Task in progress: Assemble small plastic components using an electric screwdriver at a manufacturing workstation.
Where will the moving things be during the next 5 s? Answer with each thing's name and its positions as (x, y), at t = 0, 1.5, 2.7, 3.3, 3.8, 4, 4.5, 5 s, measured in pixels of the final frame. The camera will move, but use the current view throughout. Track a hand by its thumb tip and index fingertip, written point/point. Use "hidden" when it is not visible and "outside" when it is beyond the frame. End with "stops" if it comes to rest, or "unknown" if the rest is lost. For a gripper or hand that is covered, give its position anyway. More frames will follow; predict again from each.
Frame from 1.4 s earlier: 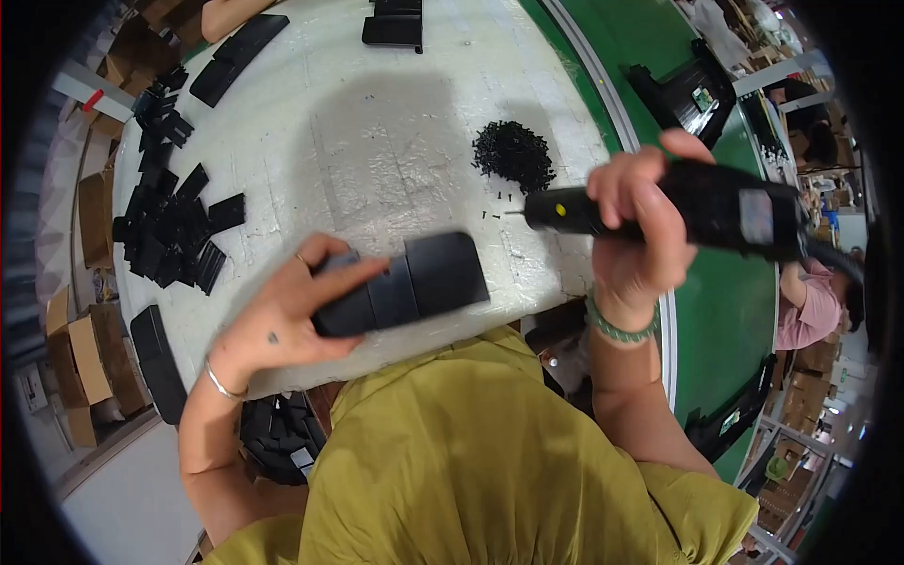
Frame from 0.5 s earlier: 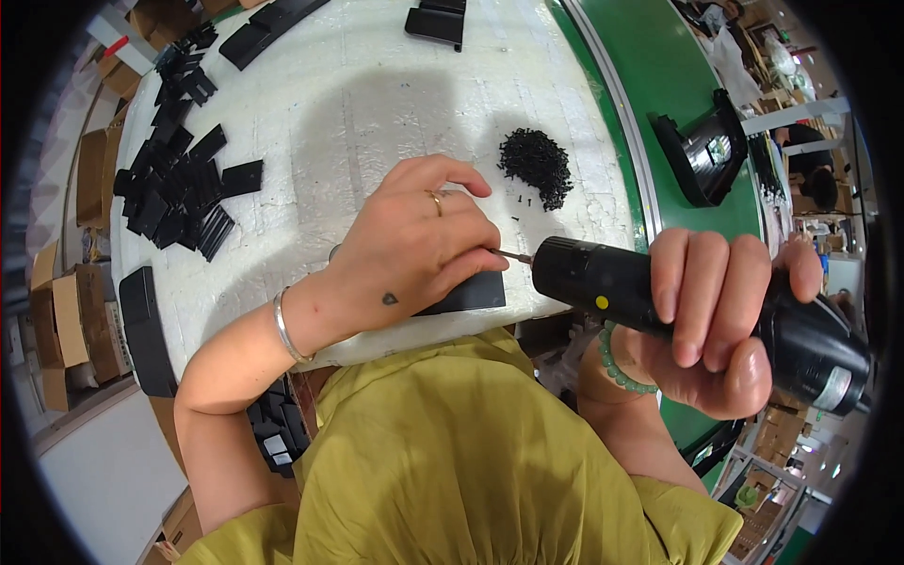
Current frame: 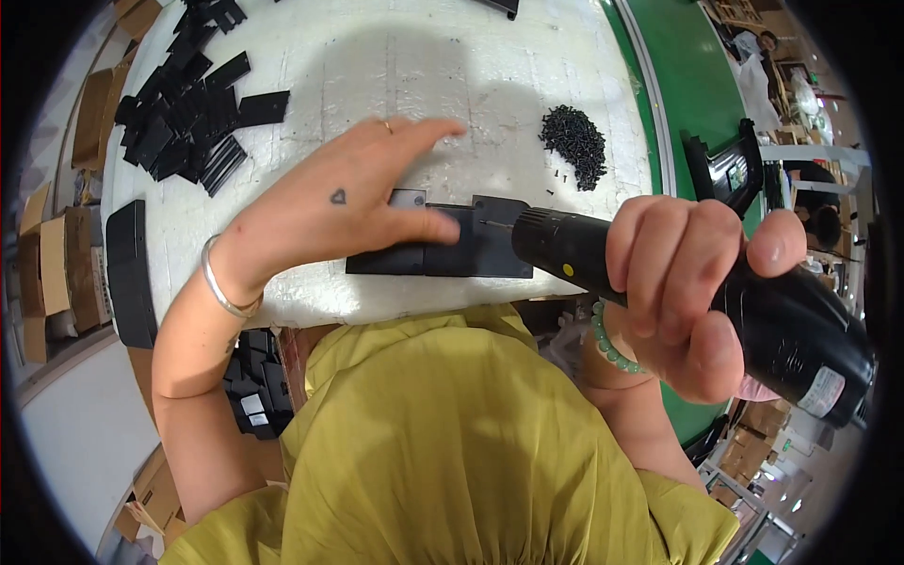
black electric screwdriver: (699, 290) (580, 271) (743, 261) (761, 309) (743, 280) (659, 284) (572, 293) (541, 260)
black plastic hinged assembly: (444, 246) (452, 257) (402, 189) (402, 189) (402, 189) (412, 179) (417, 193) (422, 188)
left hand: (445, 225)/(469, 126) (447, 242)/(461, 211) (539, 224)/(558, 197) (528, 238)/(517, 224) (431, 152)/(427, 70) (429, 176)/(405, 108) (437, 203)/(409, 162) (441, 201)/(410, 166)
right hand: (692, 385)/(775, 272) (486, 291)/(563, 227) (765, 276)/(807, 201) (753, 373)/(818, 323) (691, 301)/(765, 224) (601, 322)/(693, 216) (476, 317)/(541, 248) (447, 289)/(506, 215)

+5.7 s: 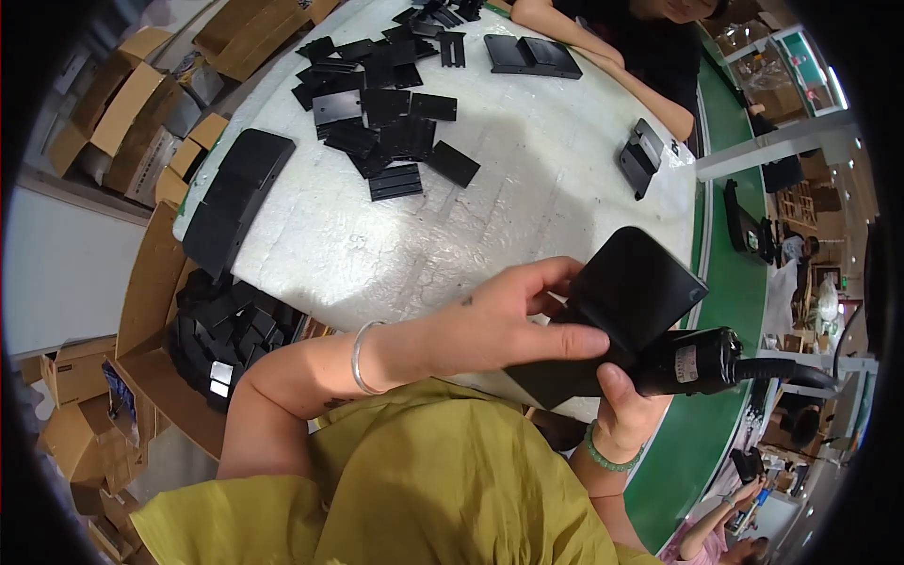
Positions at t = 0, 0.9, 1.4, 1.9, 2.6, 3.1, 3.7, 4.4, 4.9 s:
black electric screwdriver: (678, 363) (661, 331) (695, 348) (708, 406) (719, 383) (725, 387) (714, 446) (687, 380) (670, 369)
black plastic hinged assembly: (607, 318) (212, 204) hidden hidden hidden hidden hidden hidden hidden
black plastic hinged assembly: (640, 157) (640, 157) (640, 157) (640, 157) (586, 267) (560, 336) (560, 336) (522, 330) (521, 334)
left hand: (607, 340)/(611, 292) (188, 230)/(203, 226) (133, 325)/(135, 312) (648, 189)/(641, 128) (532, 287)/(593, 242) (560, 329)/(598, 287) (604, 365)/(612, 351) (527, 334)/(521, 301) (526, 336)/(528, 306)
right hand: (598, 374)/(644, 301) (658, 319)/(661, 269) (691, 334)/(699, 298) (689, 398)/(709, 363) (720, 365)/(738, 347) (739, 382)/(760, 353) (709, 496)/(754, 480) (665, 386)/(718, 325) (628, 358)/(675, 326)

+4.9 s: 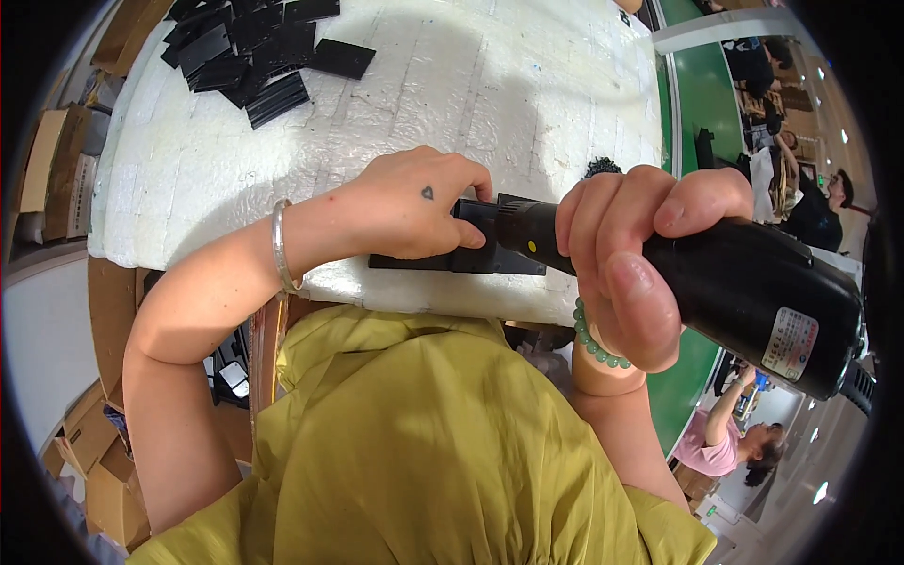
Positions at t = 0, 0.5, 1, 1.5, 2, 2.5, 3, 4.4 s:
black electric screwdriver: (685, 271) (670, 244) (732, 239) (745, 302) (755, 358) (753, 372) (749, 371) (662, 330)
black plastic hinged assembly: (466, 240) (467, 242) (488, 210) (451, 188) (451, 188) (451, 188) (451, 188) (488, 211)
left hand: (475, 240)/(472, 204) (477, 241)/(471, 206) (475, 216)/(478, 180) (566, 248)/(570, 214) (597, 254)/(603, 241) (578, 254)/(586, 244) (574, 254)/(579, 242) (491, 218)/(473, 181)
right hand: (614, 257)/(683, 201) (589, 230)/(653, 172) (715, 206)/(733, 191) (755, 295)/(783, 265) (776, 402)/(810, 369) (771, 426)/(809, 393) (766, 424)/(805, 391) (584, 337)/(664, 308)

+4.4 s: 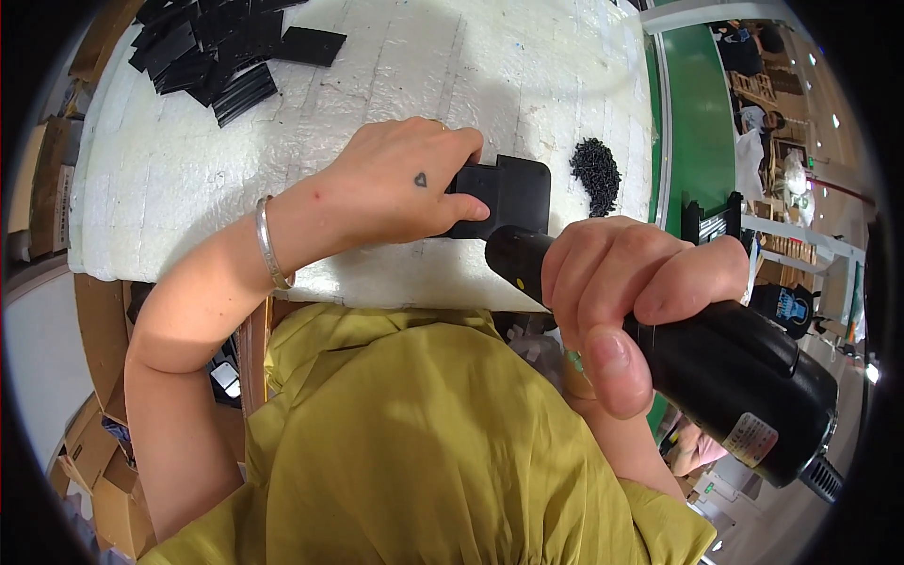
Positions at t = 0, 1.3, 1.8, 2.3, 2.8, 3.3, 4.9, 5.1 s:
black electric screwdriver: (667, 332) (662, 285) (658, 214) (658, 221) (653, 259) (643, 248) (710, 297) (712, 295)
black plastic hinged assembly: (472, 198) (529, 276) (164, 129) (108, 181) stops
black plastic hinged assembly: outside outside outside outside outside (515, 78) (474, 158) (471, 159)
left hand: (476, 204)/(456, 165) (328, 188)/(407, 179) (134, 215)/(138, 196) outside outside (446, 122)/(497, 31) (471, 193)/(482, 124) (469, 191)/(479, 130)
right hand: (581, 340)/(669, 307) (544, 344)/(586, 213) (620, 198)/(639, 118) (595, 203)/(636, 156) (589, 229)/(639, 195) (595, 224)/(635, 194) (704, 282)/(724, 247) (712, 282)/(731, 243)

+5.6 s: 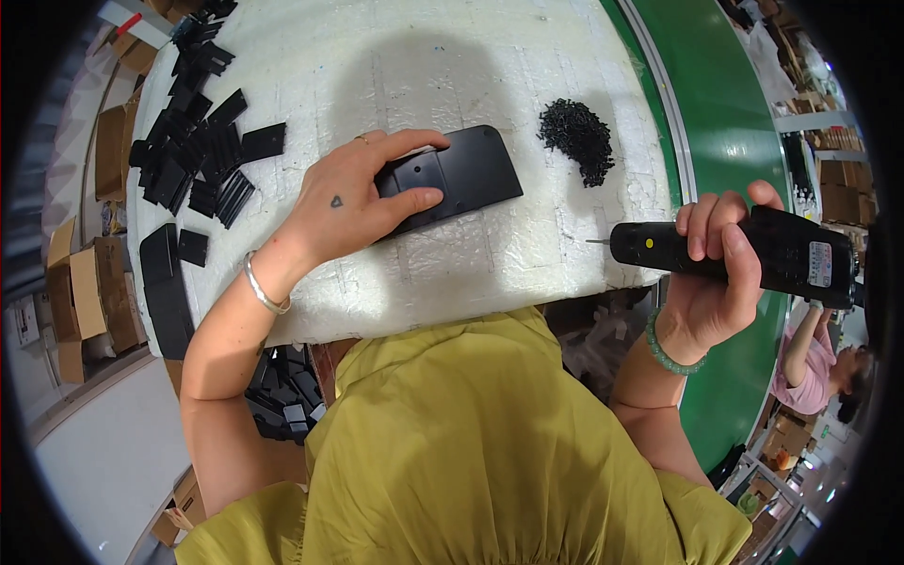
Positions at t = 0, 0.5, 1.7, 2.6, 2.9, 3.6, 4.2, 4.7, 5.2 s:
black electric screwdriver: (734, 250) (738, 204) (765, 205) (794, 230) (814, 295) (745, 195) (627, 183) (586, 150) (579, 140)
black plastic hinged assembly: (429, 181) (450, 220) (458, 235) (458, 235) (458, 235) (446, 216) (453, 220) stops
left hand: (419, 200)/(431, 148) (439, 216)/(460, 170) (580, 169)/(588, 149) (609, 162)/(594, 142) (584, 191)/(579, 178) (437, 193)/(414, 144) (458, 219)/(449, 182) (463, 220)/(454, 184) (463, 219)/(457, 183)
right hand: (733, 233)/(748, 167) (730, 175)/(748, 142) (769, 187)/(786, 141) (820, 256)/(849, 197) (805, 304)/(840, 253) (761, 196)/(771, 95) (561, 184)/(567, 48) (453, 157)/(485, 96) (445, 159)/(487, 96)

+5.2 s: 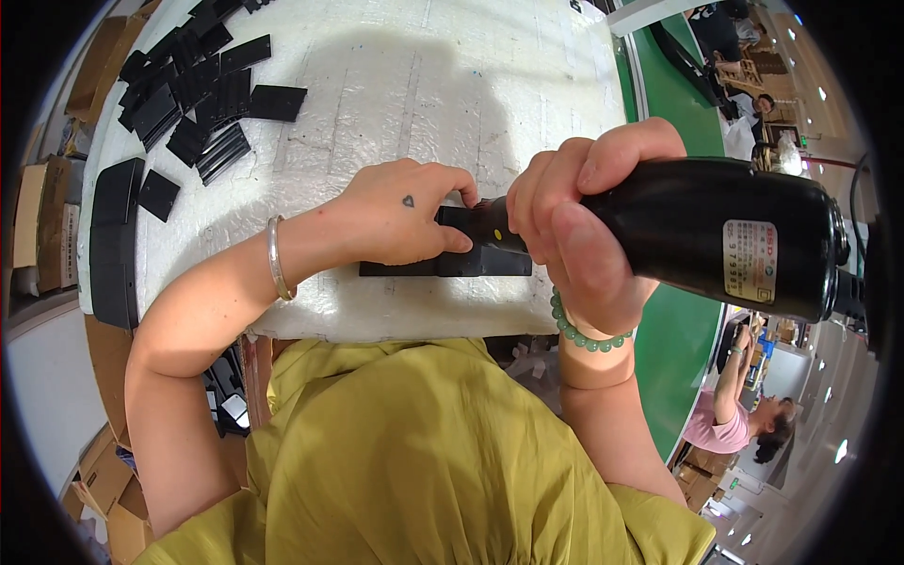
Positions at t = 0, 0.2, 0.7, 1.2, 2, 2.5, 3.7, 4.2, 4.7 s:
black electric screwdriver: (657, 226) (707, 254) (694, 251) (698, 263) (750, 379) (748, 370) (623, 332) (593, 326) (699, 273)
black plastic hinged assembly: (449, 243) (446, 241) (453, 230) (485, 223) (414, 205) (414, 205) (444, 228) (444, 227) (427, 121)
left hand: (462, 242)/(461, 206) (453, 242)/(458, 206) (464, 221)/(471, 168) (513, 256)/(525, 218) (554, 270)/(559, 262) (511, 246)/(519, 239) (444, 242)/(440, 195) (446, 238)/(437, 194) (416, 149)/(414, 95)
right hand: (546, 198)/(596, 163) (679, 234)/(709, 166) (667, 231)/(683, 204) (677, 240)/(694, 218) (747, 419)/(793, 371) (706, 380)/(750, 332) (562, 332)/(640, 281) (525, 328)/(597, 278) (645, 259)/(682, 196)

